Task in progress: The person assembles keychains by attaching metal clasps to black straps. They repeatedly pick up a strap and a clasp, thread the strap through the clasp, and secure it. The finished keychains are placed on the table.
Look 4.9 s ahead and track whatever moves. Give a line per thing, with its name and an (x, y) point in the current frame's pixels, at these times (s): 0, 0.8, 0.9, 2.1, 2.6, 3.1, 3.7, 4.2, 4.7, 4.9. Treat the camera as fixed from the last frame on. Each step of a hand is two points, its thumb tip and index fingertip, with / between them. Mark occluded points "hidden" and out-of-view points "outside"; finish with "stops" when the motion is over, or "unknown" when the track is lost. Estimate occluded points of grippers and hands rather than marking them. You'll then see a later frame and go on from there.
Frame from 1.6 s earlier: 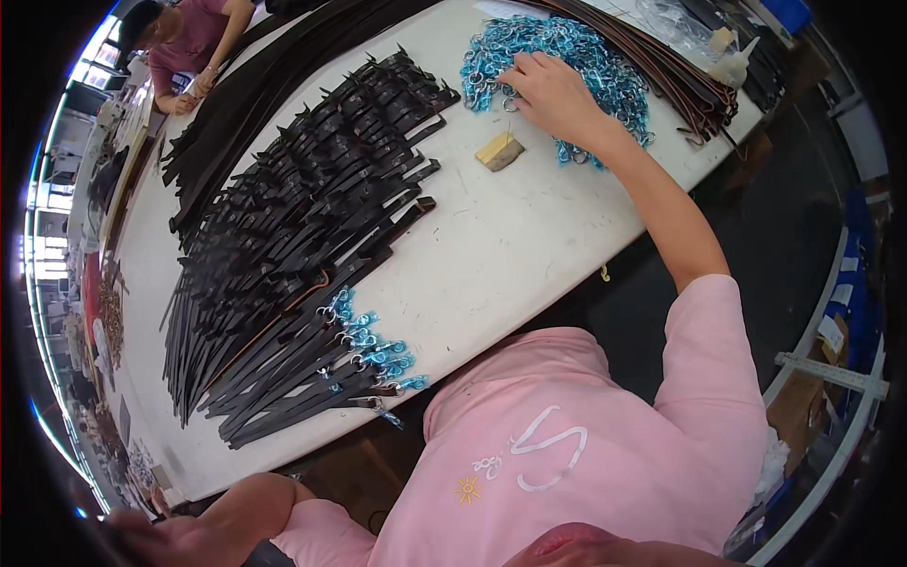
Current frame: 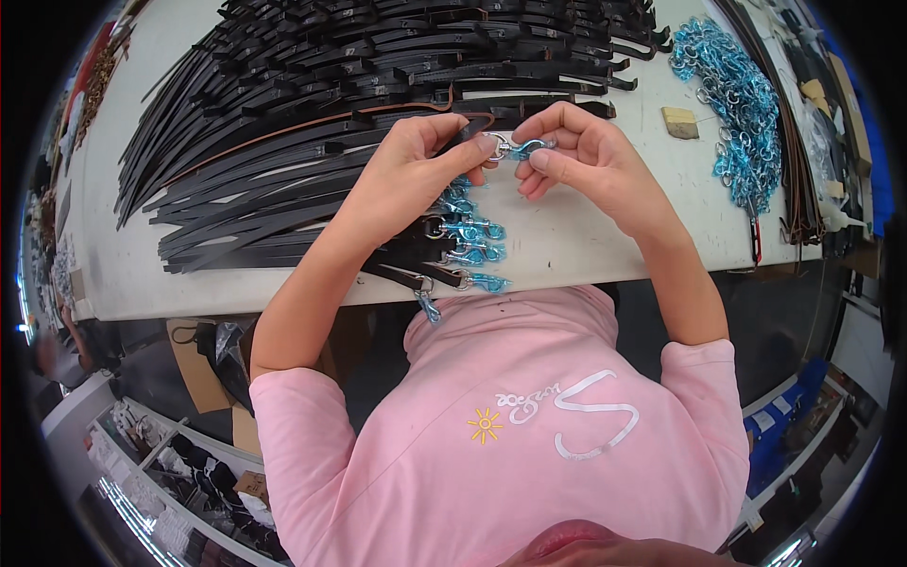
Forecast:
black leather strap: (465, 133) (489, 156) (487, 154) (478, 192) (471, 195) (501, 203) (474, 196) (514, 201) stops
metal clasp with blue film: (522, 149) (534, 159) (534, 156) (538, 177) (528, 188) (532, 207) (535, 185) (540, 188) (558, 205) (561, 207)
left hand: (494, 144)/(487, 164) (490, 167)/(495, 153) (490, 166)/(495, 151) (503, 209)/(508, 168) (506, 214)/(510, 173) (522, 232)/(533, 187) (490, 209)/(492, 188) (508, 203)/(502, 207) stops
right hand: (533, 154)/(518, 138) (540, 144)/(528, 147) (545, 141)/(533, 142) (542, 181)/(552, 161) (542, 186)/(549, 166) (530, 208)/(522, 210) (524, 198)/(517, 201) (529, 197)/(518, 199) stops

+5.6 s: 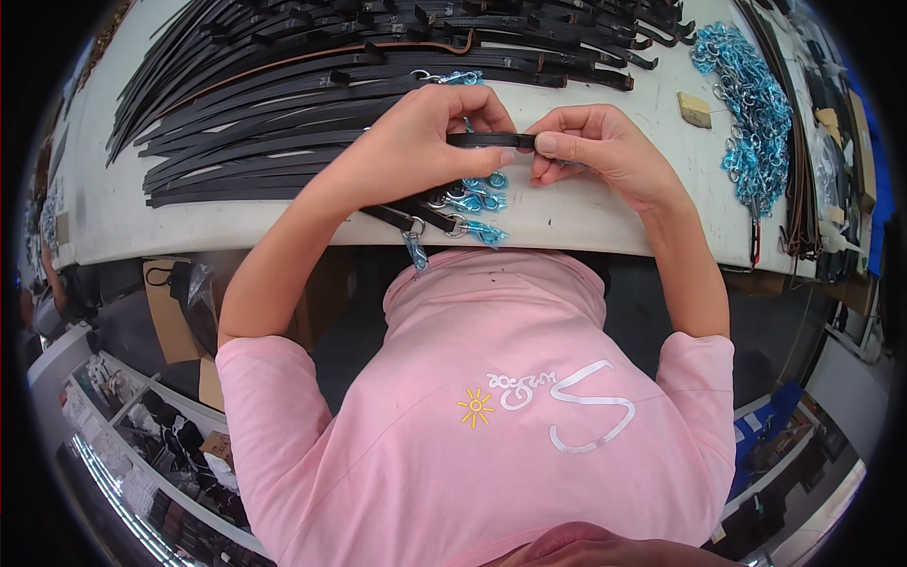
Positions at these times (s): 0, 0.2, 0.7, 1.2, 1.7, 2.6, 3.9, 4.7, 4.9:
black leather strap: (479, 140) (484, 138) (496, 133) (509, 135) (507, 132) (504, 137) (533, 147) (531, 148) (525, 148)
metal clasp with blue film: (557, 162) (545, 134) (554, 131) (560, 134) (562, 132) (557, 134) (559, 141) (555, 142) (549, 141)
left hand: (507, 158)/(502, 142) (497, 156)/(505, 134) (499, 154)/(507, 132) (509, 158)/(519, 134) (500, 157)/(506, 134) (495, 159)/(498, 136) (518, 150)/(508, 163) (511, 151)/(500, 159) (514, 144)/(499, 156)

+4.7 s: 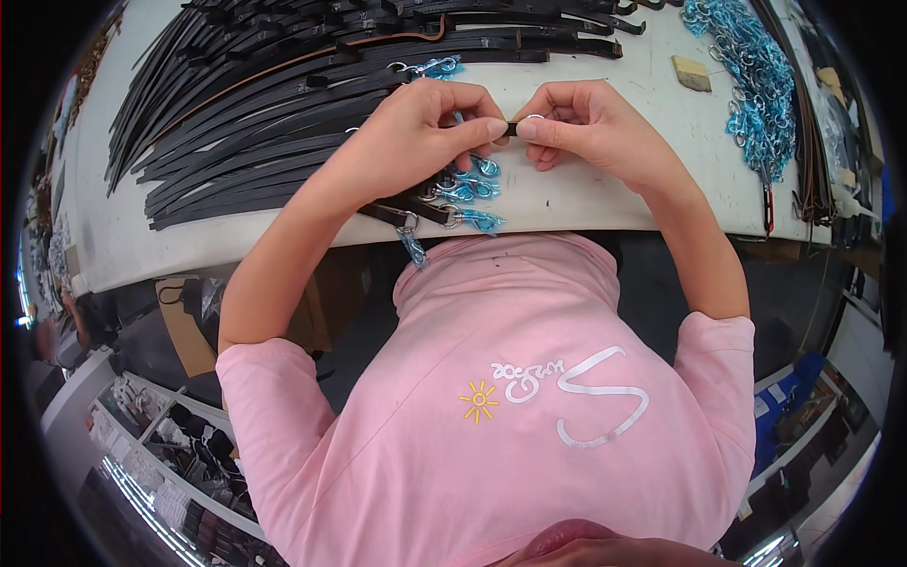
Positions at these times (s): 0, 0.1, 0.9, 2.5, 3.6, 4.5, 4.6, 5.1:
black leather strap: (510, 129) (504, 129) (324, 109) (255, 171) hidden hidden hidden hidden
metal clasp with blue film: (536, 119) (530, 119) (483, 136) (439, 155) hidden hidden hidden hidden
black leather strap: hidden hidden hidden hidden (414, 74) (444, 71) (457, 80) (470, 101)
metal clasp with blue film: hidden hidden hidden hidden (492, 103) (514, 93) (521, 102) (526, 91)
left hand: (500, 134)/(490, 143) (502, 126)/(489, 139) (383, 142)/(365, 157) (87, 178)/(101, 103) (451, 80)/(461, 100) (490, 80)/(481, 102) (494, 93)/(484, 105) (475, 110)/(492, 86)
right hand: (519, 128)/(517, 135) (517, 126)/(520, 135) (464, 163)/(473, 155) (729, 67)/(721, 45) (500, 111)/(496, 77) (530, 80)/(509, 86) (529, 81)/(510, 93) (543, 98)/(532, 80)

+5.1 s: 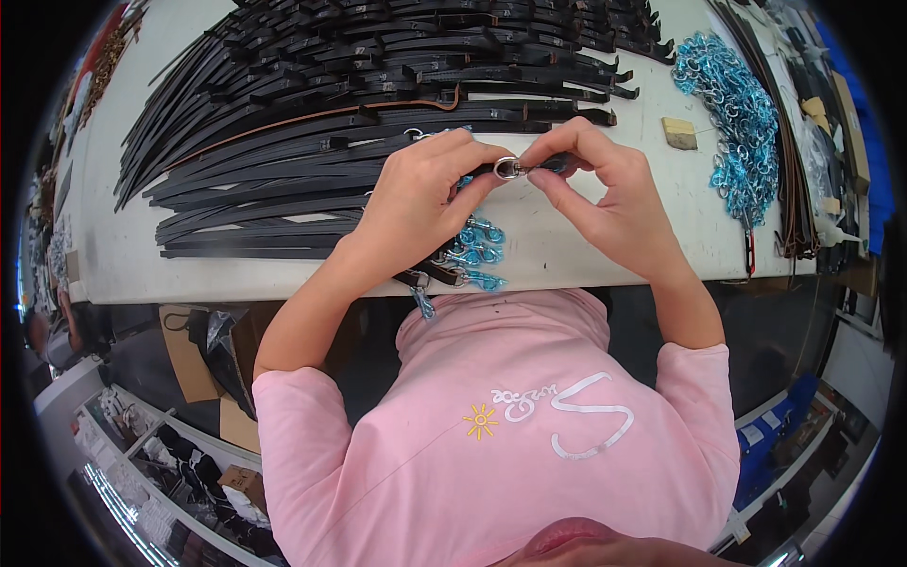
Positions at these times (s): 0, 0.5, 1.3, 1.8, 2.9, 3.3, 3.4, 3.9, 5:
black leather strap: (479, 170) (460, 169) (500, 199) (479, 188) (476, 184) (477, 184) (474, 188) (473, 186) (496, 184)
metal clasp with blue film: (530, 167) (519, 169) (564, 186) (553, 206) (532, 172) stops
left hand: (483, 179)/(499, 156) (490, 190)/(494, 153) (516, 218)/(530, 176) (481, 202)/(488, 175) (491, 201)/(487, 175) (492, 200)/(493, 174) (496, 199)/(497, 173) (490, 196)/(490, 174) (475, 182)/(477, 186)
right hand: (545, 174)/(536, 158) (533, 158)/(537, 146) (518, 204)/(512, 204) (518, 187)/(516, 193) (511, 182)/(511, 190) (509, 186)/(511, 191) (508, 188)/(511, 192) (525, 184)/(510, 182) (517, 188)/(514, 187)

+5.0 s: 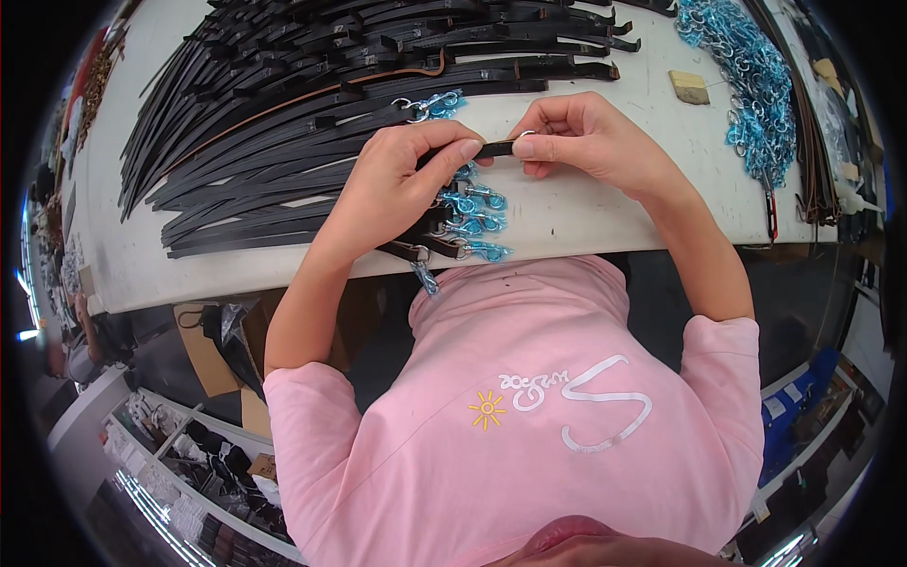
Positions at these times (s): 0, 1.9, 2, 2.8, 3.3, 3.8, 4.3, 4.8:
black leather strap: (493, 149) (503, 152) (503, 153) (480, 152) (481, 149) (470, 150) (481, 156) (474, 158)
left hand: (470, 148)/(474, 152) (497, 155)/(487, 156) (496, 156)/(487, 156) (493, 163)/(484, 150) (495, 159)/(485, 152) (490, 163)/(487, 148) (495, 171)/(492, 146) (485, 169)/(484, 148)

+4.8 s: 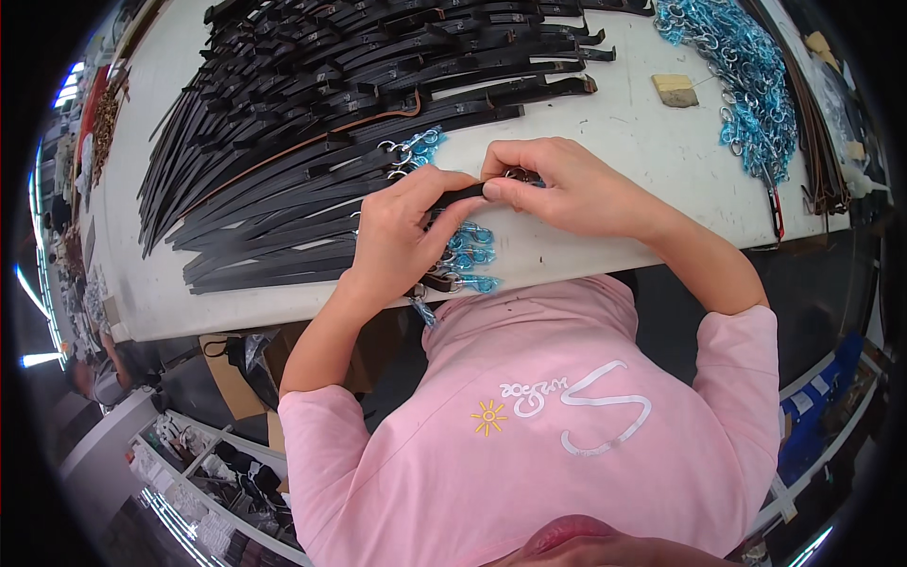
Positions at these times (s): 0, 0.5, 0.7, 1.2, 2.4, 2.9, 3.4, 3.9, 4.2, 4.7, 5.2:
black leather strap: (459, 194) (486, 185) (484, 184) (490, 181) (493, 181) (494, 181) (494, 181) (495, 183) (490, 181) stops
metal clasp with blue film: (522, 176) (524, 166) (526, 165) (523, 162) (523, 161) (523, 161) (522, 162) (523, 163) (522, 161) stops
left hand: (472, 204)/(468, 184) (481, 188)/(484, 187) (480, 182)/(485, 184) (480, 183)/(489, 183) (479, 181)/(486, 185) (479, 184)/(488, 182) (480, 182)/(486, 182) (482, 181)/(486, 182) (479, 179)/(484, 178) (474, 178)/(472, 165) (467, 178)/(472, 168)
right hand: (496, 194)/(506, 187) (501, 185)/(515, 187) (502, 182)/(515, 185) (502, 179)/(515, 185) (502, 180)/(515, 182) (504, 179)/(512, 184) (502, 181)/(513, 183) (503, 181)/(513, 184) (501, 178)/(512, 183) stops

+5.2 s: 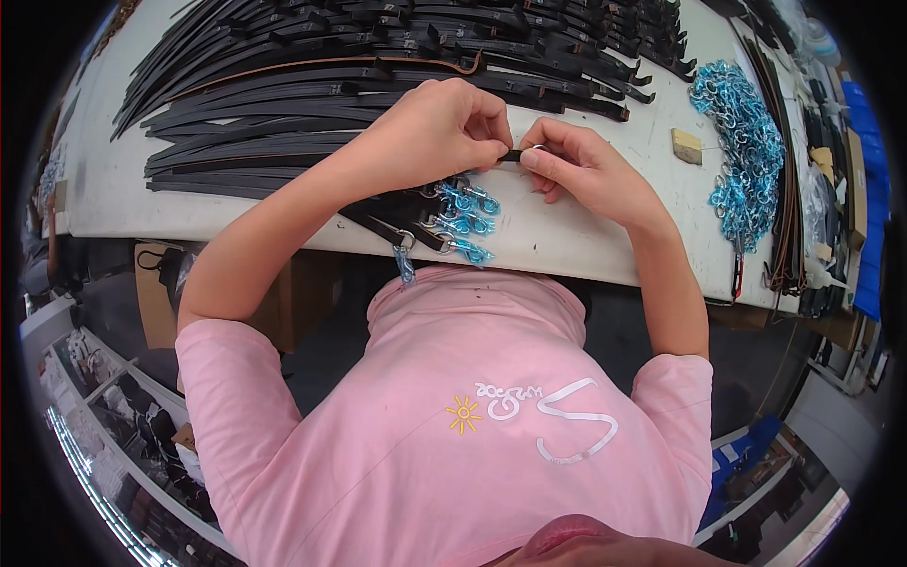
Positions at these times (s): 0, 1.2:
black leather strap: (512, 156) (324, 151)
left hand: (491, 149)/(496, 143) (500, 178)/(517, 160)

